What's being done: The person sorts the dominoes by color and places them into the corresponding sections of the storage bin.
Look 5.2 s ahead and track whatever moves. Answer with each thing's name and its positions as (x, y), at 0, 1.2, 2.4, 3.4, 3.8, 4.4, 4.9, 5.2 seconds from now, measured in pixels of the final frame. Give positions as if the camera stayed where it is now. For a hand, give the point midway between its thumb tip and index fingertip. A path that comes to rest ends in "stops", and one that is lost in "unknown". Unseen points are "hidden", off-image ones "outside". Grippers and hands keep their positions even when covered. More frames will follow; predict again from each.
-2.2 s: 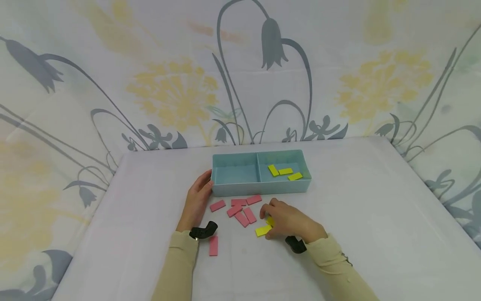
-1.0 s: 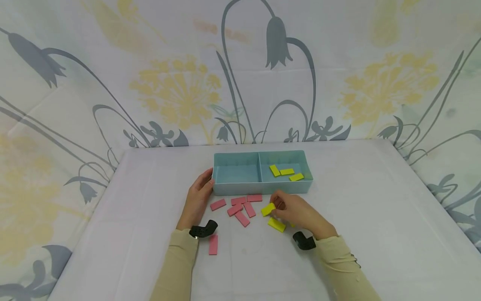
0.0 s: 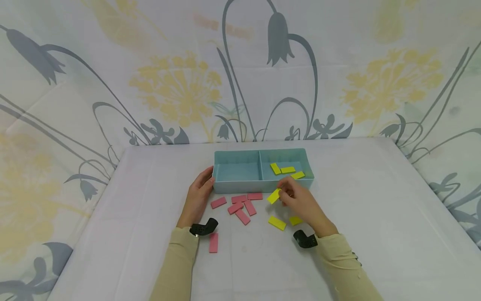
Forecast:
yellow domino: (274, 196) (284, 178) (282, 172) (271, 175) (272, 179) stops
right hand: (280, 190) (292, 177) (285, 176) (278, 181) (278, 182) (282, 183) (272, 200) (270, 207)

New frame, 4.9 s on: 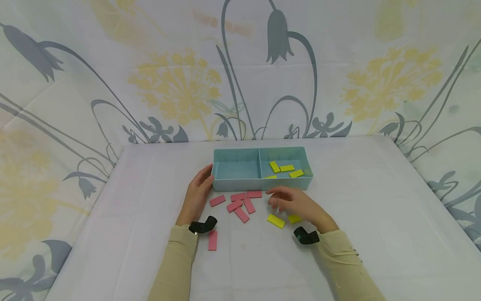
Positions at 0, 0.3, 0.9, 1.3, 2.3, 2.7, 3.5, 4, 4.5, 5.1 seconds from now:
yellow domino: (277, 221) (277, 221) (277, 221) (275, 221) (275, 218) (273, 214) (276, 211) (276, 209) (278, 215) (278, 217)
right hand: (271, 198) (269, 205) (268, 214) (270, 217) (273, 217) (272, 214) (274, 211) (273, 210) stops

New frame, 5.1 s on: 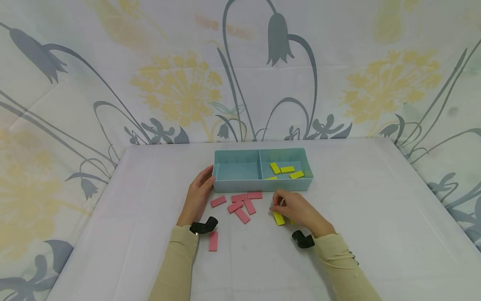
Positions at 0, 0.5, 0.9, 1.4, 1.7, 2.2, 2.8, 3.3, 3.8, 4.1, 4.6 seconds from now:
yellow domino: (278, 217) (270, 216) (270, 215) (271, 214) (270, 213) (270, 212) (271, 205) (273, 200) (277, 185) (280, 179) (285, 173)
right hand: (275, 207) (273, 207) (269, 217) (269, 217) (270, 214) (270, 207) (271, 202) (273, 196) (281, 183) (285, 178) (289, 174)

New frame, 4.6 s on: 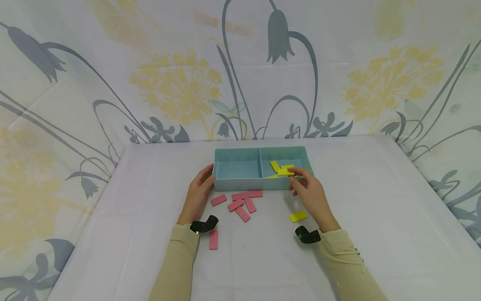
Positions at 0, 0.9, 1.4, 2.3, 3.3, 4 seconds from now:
right hand: (290, 173) (289, 175) (289, 176) (289, 176) (293, 177) (288, 198)

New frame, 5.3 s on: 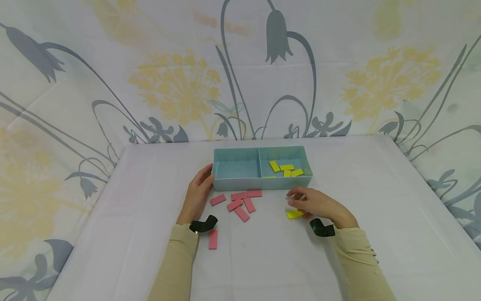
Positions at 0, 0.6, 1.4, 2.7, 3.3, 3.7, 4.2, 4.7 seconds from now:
yellow domino: (295, 214) (293, 209) (290, 206) (288, 204) (288, 204) (287, 202) (286, 196) (285, 194)

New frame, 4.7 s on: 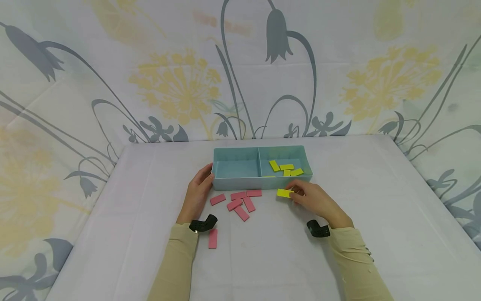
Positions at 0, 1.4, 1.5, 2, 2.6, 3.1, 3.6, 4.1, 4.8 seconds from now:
yellow domino: (285, 193) (290, 176) (289, 175) (291, 169) (287, 167) (286, 169) (286, 168) (287, 167) (267, 170)
right hand: (289, 193) (295, 176) (295, 176) (295, 173) (290, 174) (287, 175) stops

